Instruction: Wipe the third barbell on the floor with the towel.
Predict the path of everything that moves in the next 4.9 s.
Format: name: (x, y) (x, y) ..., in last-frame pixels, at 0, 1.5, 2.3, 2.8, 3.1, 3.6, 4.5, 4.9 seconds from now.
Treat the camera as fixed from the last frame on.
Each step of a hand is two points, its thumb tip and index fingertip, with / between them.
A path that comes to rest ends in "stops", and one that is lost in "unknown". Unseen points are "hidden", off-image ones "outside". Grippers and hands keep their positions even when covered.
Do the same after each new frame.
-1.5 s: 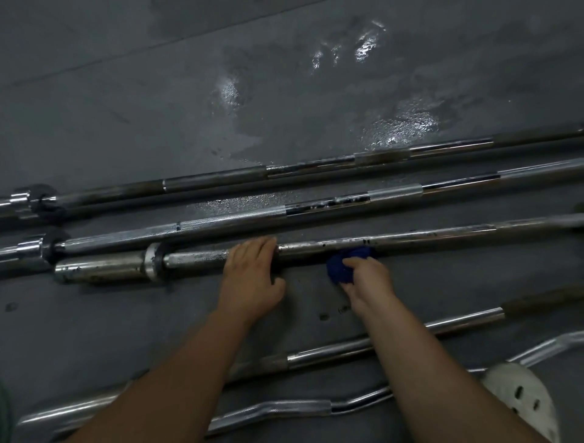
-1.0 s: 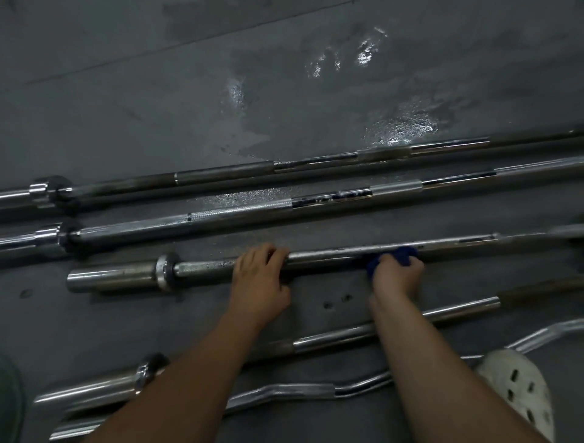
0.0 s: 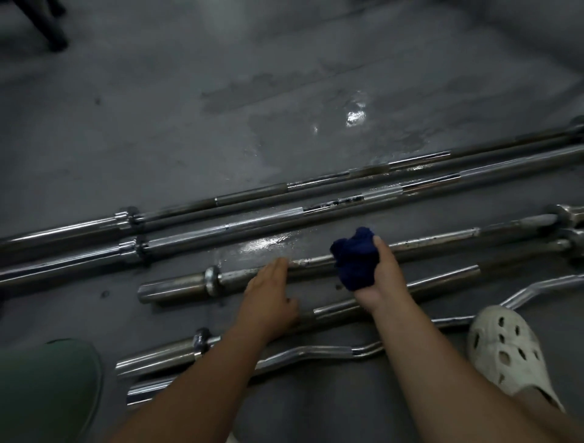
blue towel: (356, 258) (310, 239) (274, 253) (230, 286) (236, 268) (240, 255) (260, 251) (263, 268)
short straight barbell with worn sleeves: (388, 249) (329, 250) (310, 250) (307, 270) (309, 258) (305, 246) (297, 247) (299, 246)
left hand: (293, 297)/(284, 253) (235, 294)/(215, 254) (208, 298)/(213, 258) (212, 301)/(214, 278) (211, 271)/(209, 252) (217, 273)/(213, 245) (212, 279)/(211, 238) (213, 279)/(211, 239)
right hand: (368, 237)/(353, 241) (301, 242)/(303, 244) (271, 264)/(274, 254) (229, 299)/(230, 286) (229, 292)/(230, 275) (245, 270)/(243, 256) (265, 266)/(262, 250) (268, 266)/(275, 257)

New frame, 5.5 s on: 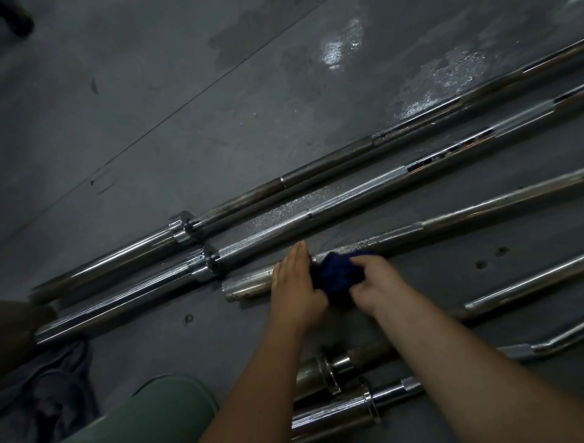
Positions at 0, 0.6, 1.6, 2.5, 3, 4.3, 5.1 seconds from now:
blue towel: (339, 274) (345, 268) (408, 285) (399, 272) (411, 250) (414, 265) (402, 291)
short straight barbell with worn sleeves: (424, 227) (449, 244) (489, 258) (474, 247) (464, 242) (474, 238) (525, 257)
left hand: (316, 292)/(300, 243) (316, 301)/(310, 269) (324, 321)/(317, 296) (327, 320)/(320, 297) (321, 298)/(319, 286) (317, 299)/(315, 279) (381, 359)/(340, 313)
right hand: (347, 264)/(341, 260) (364, 290)/(349, 272) (422, 300)/(408, 274) (420, 264)/(418, 251) (441, 244)/(445, 219) (399, 275)/(403, 274) (415, 308)/(408, 292)

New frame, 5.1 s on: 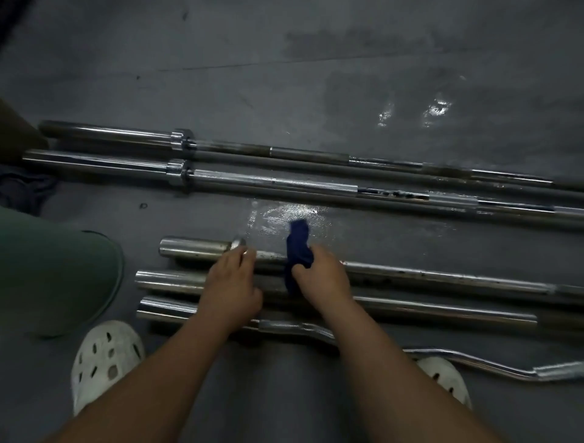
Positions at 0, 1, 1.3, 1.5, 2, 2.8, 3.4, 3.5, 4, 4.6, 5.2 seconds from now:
blue towel: (298, 252) (430, 316) (445, 298) (411, 282) (371, 258) (437, 243) (388, 267) (395, 266) (324, 240) (408, 261) (414, 232)
short straight barbell with worn sleeves: (388, 272) (504, 381) (492, 319) (485, 292) (440, 272) (423, 235) (414, 268) (409, 265) (391, 252) (412, 268) (431, 240)
left hand: (256, 287)/(250, 247) (388, 316)/(377, 235) (389, 308)/(394, 253) (372, 306)/(376, 261) (368, 289)/(354, 249) (391, 243)/(373, 214) (340, 265)/(323, 244) (325, 256)/(306, 242) (311, 244)/(311, 233) (392, 279)/(372, 255) (411, 255)/(392, 231)
right hand: (299, 266)/(302, 257) (464, 319)/(457, 297) (472, 306)/(465, 283) (432, 284)/(426, 265) (379, 279)/(379, 260) (458, 262)/(454, 236) (402, 277)/(394, 256) (412, 271)/(404, 256) (323, 255)/(326, 233) (409, 268)/(413, 261) (421, 248)/(418, 233)

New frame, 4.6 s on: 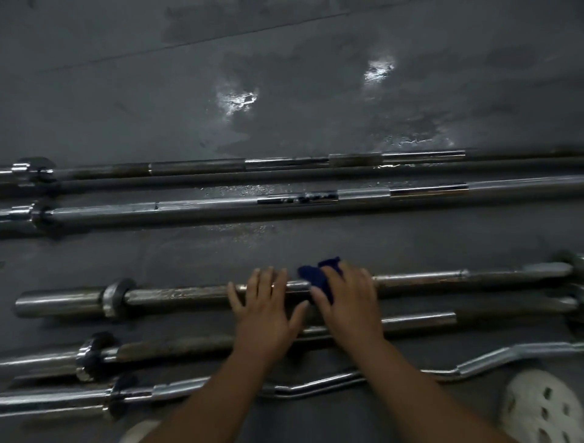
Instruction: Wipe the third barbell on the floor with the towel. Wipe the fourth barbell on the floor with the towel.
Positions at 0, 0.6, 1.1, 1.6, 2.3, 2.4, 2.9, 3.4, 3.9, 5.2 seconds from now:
blue towel: (319, 276) (326, 240) (349, 259) (412, 287) outside outside (468, 266) (491, 242) (521, 229) outside
short straight barbell with worn sleeves: (324, 284) (344, 246) (349, 251) (374, 304) (387, 329) (387, 329) (368, 284) (355, 258) (347, 246) (331, 263)
left hand: (302, 302)/(284, 274) (323, 267)/(305, 240) (331, 276)/(312, 246) (376, 333)/(334, 278) (543, 421)/(491, 349) (530, 395)/(489, 333) (456, 292)/(434, 255) (447, 252)/(415, 221) (437, 260)/(412, 232) outside
right hand: (319, 286)/(327, 273) (333, 259)/(331, 239) (365, 262)/(357, 247) (425, 290)/(417, 257) outside outside (482, 276)/(471, 249) (515, 253)/(499, 233) (548, 244)/(537, 219) outside

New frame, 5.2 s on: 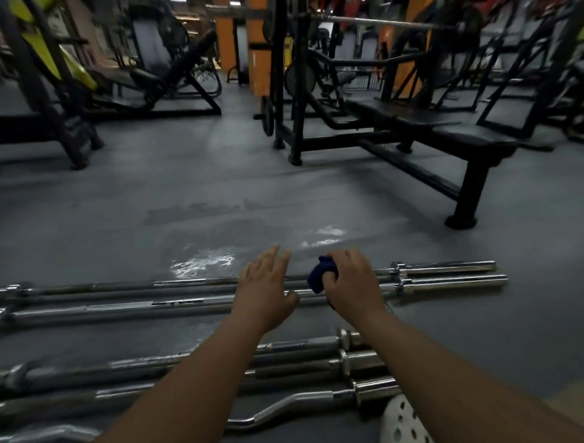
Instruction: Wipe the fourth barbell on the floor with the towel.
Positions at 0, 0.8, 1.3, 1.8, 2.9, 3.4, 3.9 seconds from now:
blue towel: (321, 274) (362, 285) (405, 273) (435, 284) (380, 288) (381, 289) (389, 302)
long bright chrome barbell: (228, 300) (228, 300) (228, 300) (228, 300) (351, 301) (351, 302) (353, 308)
left hand: (299, 290)/(286, 243) (339, 285)/(330, 256) (359, 277)/(343, 245) (390, 284)/(377, 248) (351, 303)/(340, 286) (347, 305)/(339, 291) (353, 306)/(345, 297)
right hand: (331, 272)/(327, 262) (366, 288)/(366, 269) (413, 275)/(406, 258) (442, 285)/(435, 265) (386, 284)/(383, 279) (391, 291)/(387, 283) (385, 296)/(383, 301)

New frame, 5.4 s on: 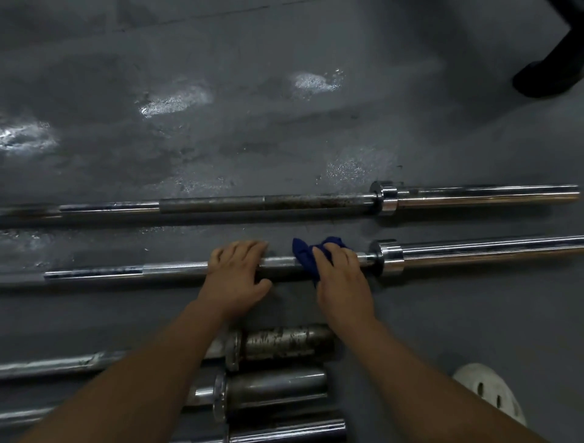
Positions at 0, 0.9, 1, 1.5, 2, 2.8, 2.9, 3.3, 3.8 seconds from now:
blue towel: (315, 255) (342, 232) (343, 238) (370, 251) (374, 236) (388, 239) (380, 250) (392, 243) (355, 264)
long bright chrome barbell: (283, 265) (273, 237) (277, 242) (285, 261) (305, 235) (305, 266) (303, 271) (303, 279) (300, 275)
left hand: (268, 280)/(265, 243) (253, 267)/(251, 231) (251, 272)/(250, 234) (258, 297)/(248, 245) (266, 261)/(252, 228) (256, 261)/(250, 267) (256, 261)/(250, 269) (257, 276)/(252, 278) (263, 269)/(256, 273)
right hand: (322, 288)/(319, 253) (354, 255)/(354, 223) (347, 261)/(350, 235) (386, 254)/(383, 240) (395, 232)/(395, 224) (402, 245)/(403, 235) (380, 270)/(382, 257) (391, 250)/(394, 250) (364, 291)/(362, 271)

